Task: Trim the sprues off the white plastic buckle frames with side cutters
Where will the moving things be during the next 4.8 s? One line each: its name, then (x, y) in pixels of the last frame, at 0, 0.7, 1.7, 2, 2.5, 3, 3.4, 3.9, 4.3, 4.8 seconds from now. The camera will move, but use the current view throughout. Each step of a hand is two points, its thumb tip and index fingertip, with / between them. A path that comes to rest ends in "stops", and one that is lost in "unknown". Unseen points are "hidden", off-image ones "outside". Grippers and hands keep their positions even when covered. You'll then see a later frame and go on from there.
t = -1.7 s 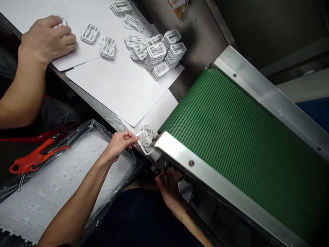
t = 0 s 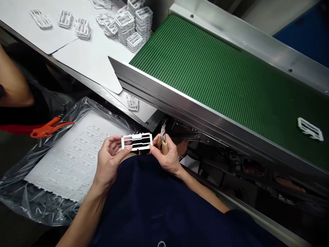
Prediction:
side cutters with tan handles: (162, 139) (163, 142) (163, 126) (162, 121) (159, 129) (156, 128) (154, 125) (152, 125) (151, 127) (149, 129)
white plastic buckle frame: (137, 142) (139, 158) (144, 144) (143, 139) (132, 130) (128, 129) (99, 118) (93, 115) (90, 109) (86, 112)
left hand: (132, 147)/(124, 138) (149, 144)/(146, 155) (147, 139)/(148, 134) (144, 134)/(144, 128) (131, 125)/(130, 120) (127, 126)/(126, 120) (97, 115)/(94, 110) (90, 111)/(88, 106) (87, 107)/(85, 102) (85, 110)/(82, 105)
right hand: (150, 148)/(154, 143) (152, 153)/(154, 148) (153, 134)/(155, 131) (152, 129)/(154, 124) (154, 132)/(156, 130) (150, 133)/(152, 131) (151, 129)/(153, 127) (150, 129)/(152, 128) (149, 131)/(152, 129) (147, 132)/(150, 130)

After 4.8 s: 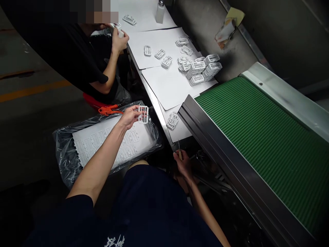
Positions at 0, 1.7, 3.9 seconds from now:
side cutters with tan handles: (179, 152) (184, 124) hidden
white plastic buckle frame: (143, 114) (122, 127) hidden
left hand: (143, 113)/(143, 109) (131, 126)/(129, 123) unknown
right hand: (174, 153)/(176, 152) (167, 130)/(169, 128) unknown

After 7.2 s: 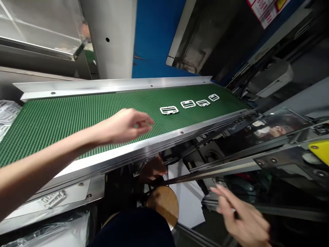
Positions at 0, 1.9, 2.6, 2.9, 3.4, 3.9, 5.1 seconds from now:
side cutters with tan handles: hidden hidden (134, 180) (136, 182) (133, 181) (131, 181) (128, 188)
white plastic buckle frame: (169, 110) (56, 234) (112, 202) (116, 202) (112, 204) (109, 204) (118, 220)
left hand: (150, 130)/(152, 127) outside (106, 215)/(103, 219) (122, 209)/(121, 204) (119, 213)/(117, 205) (113, 214)/(113, 191) (114, 202)/(114, 207)

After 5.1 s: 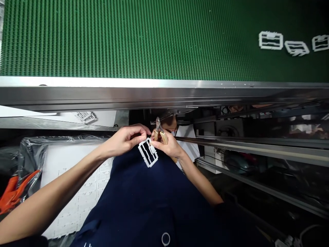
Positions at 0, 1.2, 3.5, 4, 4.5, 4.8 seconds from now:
side cutters with tan handles: (159, 131) (172, 148) outside outside (247, 150) (184, 148)
white plastic buckle frame: (148, 152) (155, 159) hidden hidden (169, 145) (152, 158)
left hand: (147, 138)/(146, 142) (157, 143)/(152, 148) unknown
right hand: (152, 144)/(153, 138) (185, 152)/(180, 146) outside outside (250, 159)/(251, 152) (187, 153)/(187, 146)

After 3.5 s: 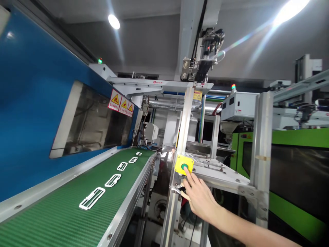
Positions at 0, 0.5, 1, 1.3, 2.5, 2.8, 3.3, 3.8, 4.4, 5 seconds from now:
side cutters with tan handles: (179, 190) (177, 191) outside outside hidden hidden hidden hidden hidden hidden
right hand: (193, 196)/(185, 185) (191, 197)/(185, 191) outside outside outside unknown

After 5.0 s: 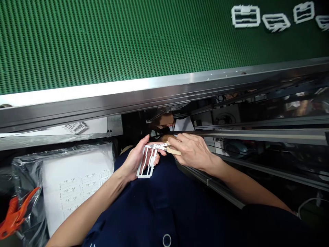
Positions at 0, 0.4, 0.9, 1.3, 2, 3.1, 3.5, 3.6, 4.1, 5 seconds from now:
side cutters with tan handles: (168, 148) (169, 148) (168, 150) (167, 150) (169, 138) hidden (229, 4) outside outside (164, 123)
white plastic buckle frame: (147, 161) (147, 162) (148, 163) (147, 163) (143, 150) (136, 142) (128, 144) (126, 142) (128, 143) (138, 150)
white plastic buckle frame: (246, 16) (246, 16) (246, 16) (246, 16) (246, 16) (246, 16) (233, 18) (241, 13) (236, 71) (156, 145)
left hand: (151, 136)/(165, 144) (151, 137)/(166, 149) (151, 139)/(166, 146) (151, 139)/(166, 146) (139, 129)/(155, 133) (133, 126)/(142, 119) (119, 123)/(136, 118) (116, 124)/(133, 117) (117, 125)/(134, 118) (149, 135)/(148, 134)
right hand: (174, 148)/(172, 145) (174, 148)/(172, 147) (172, 151)/(172, 146) (172, 150)/(172, 147) (163, 145)/(166, 143) (276, 44)/(289, 36) (240, 7)/(246, 21) (242, 9)/(256, 11) (243, 50)/(247, 37) (158, 140)/(160, 131)

